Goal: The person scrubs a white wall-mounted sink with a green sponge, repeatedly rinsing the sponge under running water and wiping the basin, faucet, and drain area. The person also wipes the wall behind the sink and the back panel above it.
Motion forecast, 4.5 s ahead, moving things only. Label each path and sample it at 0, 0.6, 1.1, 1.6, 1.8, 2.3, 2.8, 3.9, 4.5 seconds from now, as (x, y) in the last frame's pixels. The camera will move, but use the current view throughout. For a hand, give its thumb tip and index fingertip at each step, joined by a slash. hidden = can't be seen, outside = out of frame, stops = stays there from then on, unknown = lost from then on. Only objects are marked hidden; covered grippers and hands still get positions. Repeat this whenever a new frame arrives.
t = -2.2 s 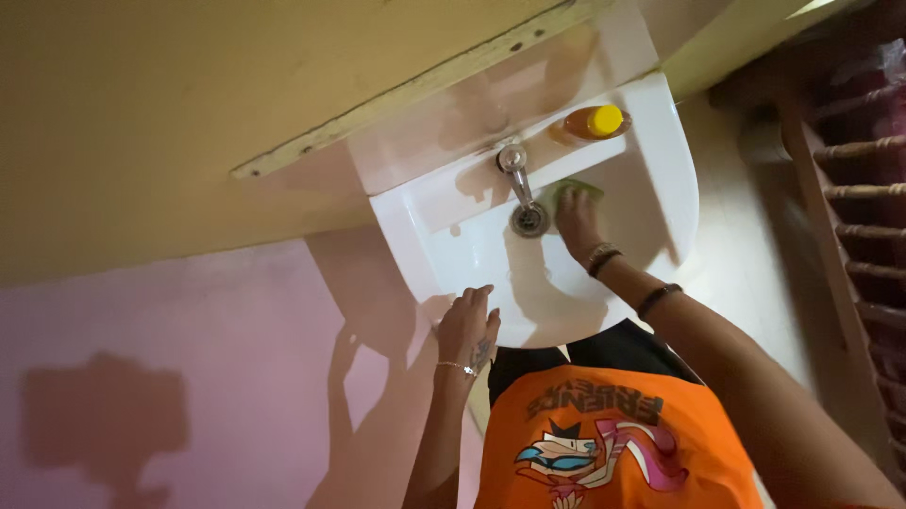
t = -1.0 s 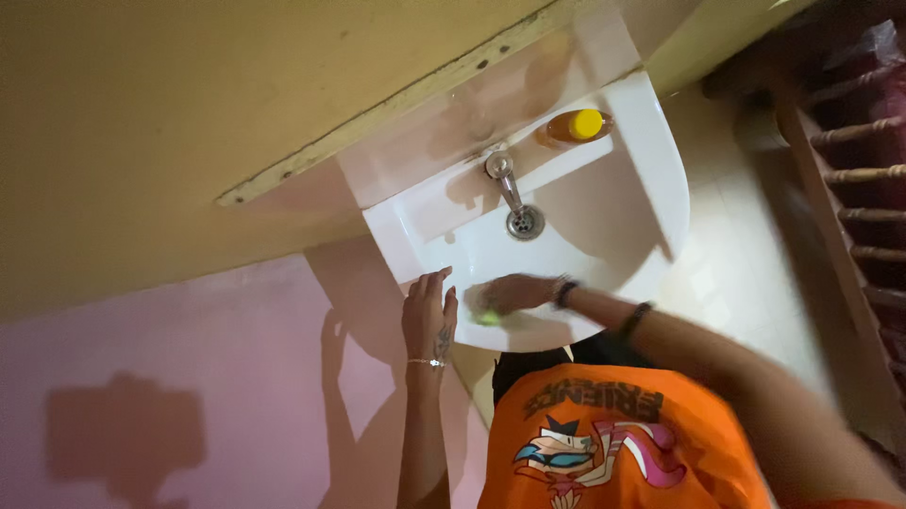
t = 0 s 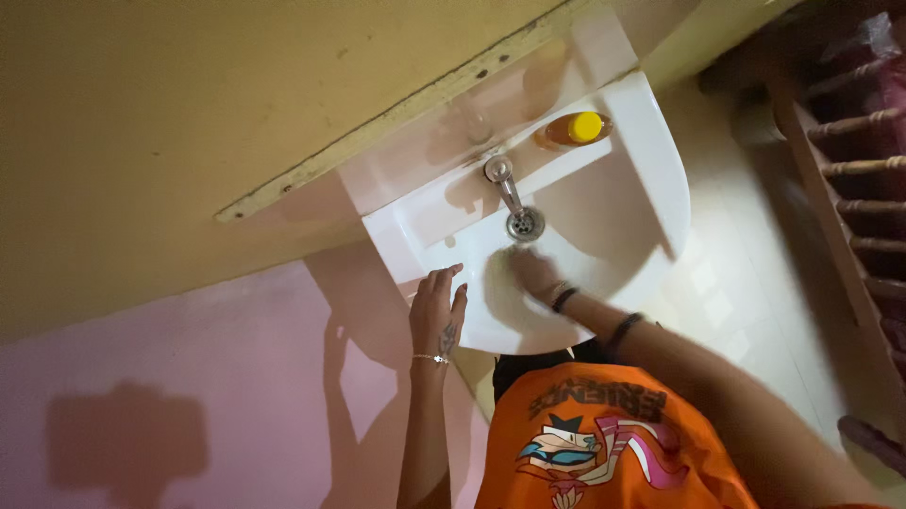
green sponge: (514, 263) (480, 229) (510, 315) (548, 232) (484, 286) (553, 226) (545, 213) (539, 226) (532, 229)
chrome faucet knob: (497, 170) (497, 170) (497, 170) (497, 170) (497, 170) (511, 168) (513, 155) (496, 161) (496, 161)
left hand: (464, 287)/(459, 267) (458, 294)/(452, 274) (439, 311)/(433, 291) (465, 296)/(460, 275) (471, 287)/(468, 270) (525, 188)/(531, 173) (523, 173)/(521, 170) (532, 227)/(525, 210) (536, 229)/(540, 221)
right hand: (513, 262)/(516, 254) (489, 239)/(473, 227) (518, 314)/(509, 312) (556, 238)/(552, 221) (493, 297)/(482, 278) (554, 224)/(545, 212) (545, 206)/(538, 203) (550, 227)/(547, 221) (542, 241)/(523, 228)

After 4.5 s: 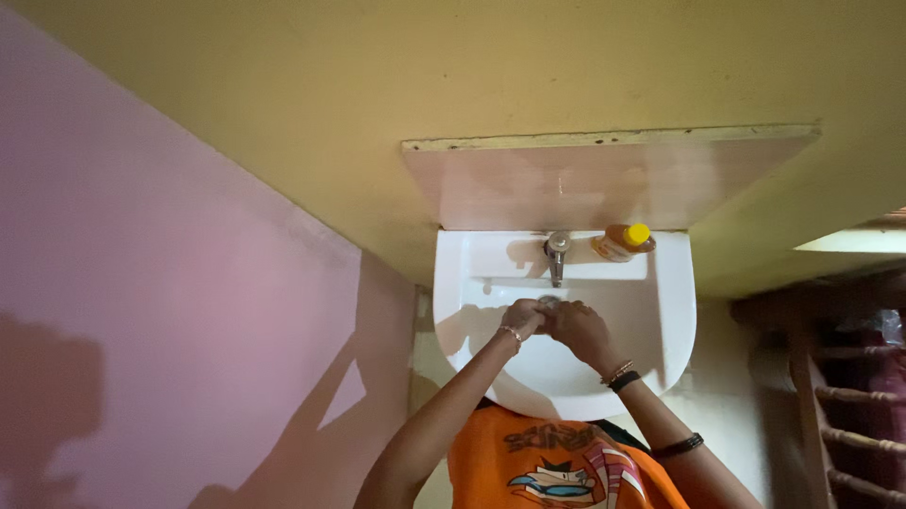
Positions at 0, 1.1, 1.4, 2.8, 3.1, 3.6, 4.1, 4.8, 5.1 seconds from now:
green sponge: (546, 317) (558, 303) (555, 303) (558, 312) (563, 329) (553, 334) (551, 343) (507, 284) (497, 239)
left hand: (548, 320)/(552, 316) (552, 306)/(550, 295) (556, 310)/(550, 297) (528, 328)/(520, 320) (513, 347)/(505, 335) (554, 363)/(545, 336) (538, 349)/(542, 343) (501, 291)/(501, 277) (485, 258)/(488, 245)
right hand: (553, 327)/(543, 309) (568, 303)/(558, 306) (567, 302)/(560, 298) (573, 320)/(567, 311) (578, 329)/(572, 320) (564, 333)/(557, 324) (555, 347)/(550, 327) (516, 288)/(511, 283) (502, 256)/(499, 248)

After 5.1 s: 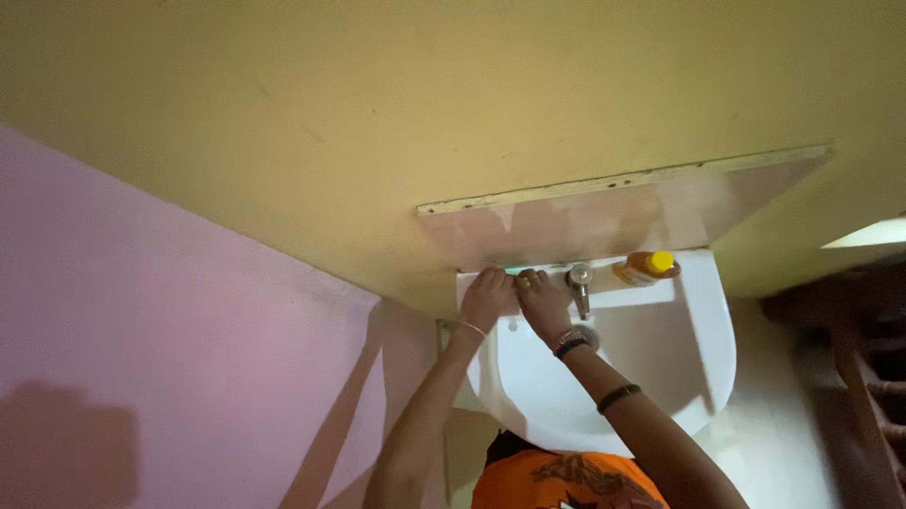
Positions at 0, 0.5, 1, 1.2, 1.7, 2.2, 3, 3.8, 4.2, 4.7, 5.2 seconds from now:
green sponge: (515, 274) (493, 356) (518, 422) (563, 430) (620, 357) (671, 296) (675, 433) (558, 405) (490, 314) (467, 316) (497, 421)
left hand: (504, 294)/(506, 280) (487, 373)/(486, 356) (518, 423)/(512, 423) (569, 433)/(564, 433) (614, 367)/(609, 351) (660, 321)/(660, 312) (650, 424)/(665, 431) (536, 400)/(544, 393) (477, 330)/(479, 308) (460, 329)/(459, 317) (495, 428)/(489, 414)
right hand: (522, 292)/(518, 284) (512, 367)/(498, 360) (528, 413)/(523, 415) (567, 414)/(564, 415) (639, 362)/(626, 354) (683, 319)/(675, 305) (665, 455)/(670, 434) (577, 404)/(572, 396) (498, 324)/(491, 313) (481, 329)/(466, 321) (508, 416)/(495, 417)

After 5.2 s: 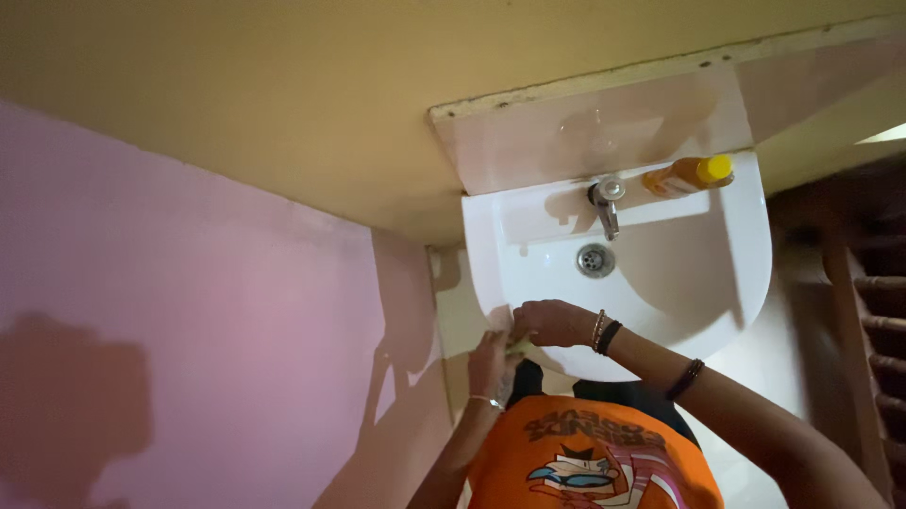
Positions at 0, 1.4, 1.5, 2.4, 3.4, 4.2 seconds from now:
green sponge: (518, 344) (660, 314) (650, 328) (519, 251) (555, 294) (596, 302)
left hand: (516, 351)/(508, 338) (555, 315)/(548, 302) (548, 316)/(542, 308) (528, 270)/(526, 256) (542, 297)/(542, 296) (563, 298)/(557, 288)
right hand: (530, 338)/(517, 340) (677, 324)/(671, 314) (663, 336)/(659, 327) (536, 274)/(535, 262) (567, 300)/(565, 298) (603, 302)/(599, 300)

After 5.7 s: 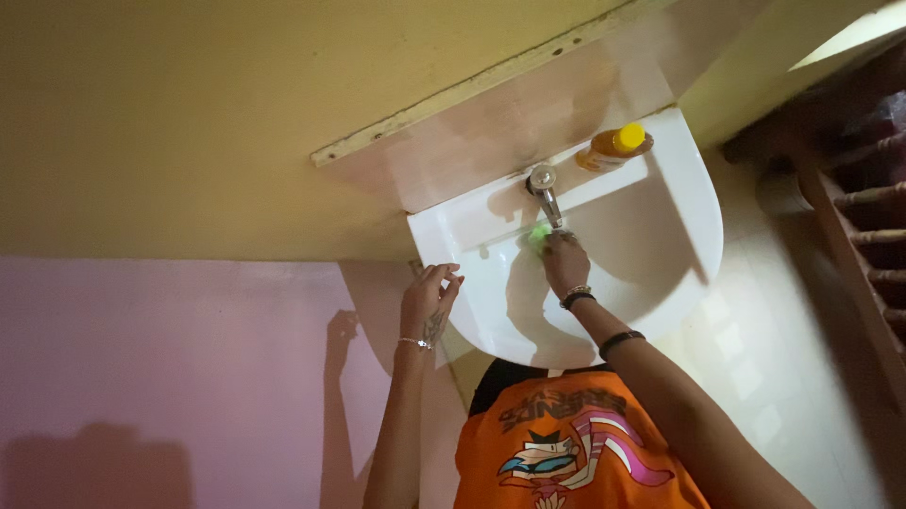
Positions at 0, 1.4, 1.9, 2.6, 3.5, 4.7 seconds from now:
green sponge: (539, 235) (592, 220) (605, 235) (560, 288) (572, 241) (577, 244)
left hand: (462, 279)/(459, 268) (505, 297)/(502, 287) (509, 296)/(505, 286) (534, 308)/(528, 297) (555, 203)/(561, 188) (555, 241)/(557, 231)
right hand: (544, 250)/(547, 244) (600, 237)/(592, 226) (607, 250)/(607, 241) (575, 284)/(567, 283) (582, 240)/(576, 229) (590, 236)/(576, 236)

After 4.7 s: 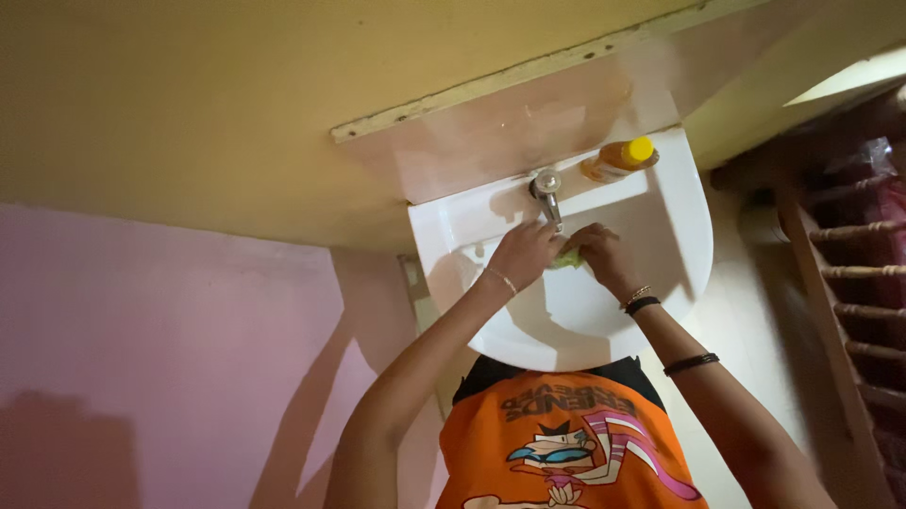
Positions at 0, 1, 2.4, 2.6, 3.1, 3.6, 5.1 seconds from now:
green sponge: (568, 256) (554, 250) (546, 248) (546, 250) (554, 253) (554, 264) (551, 277)
left hand: (548, 250)/(550, 240) (554, 263)/(545, 241) (537, 249)/(541, 243) (539, 252)/(542, 236) (532, 290)/(527, 268) (540, 290)/(531, 265) (534, 274)/(523, 269)
right hand: (581, 250)/(568, 248) (562, 249)/(555, 238) (557, 243)/(549, 242) (560, 244)/(551, 241) (568, 251)/(559, 250) (561, 264)/(557, 252) (558, 272)/(547, 272)

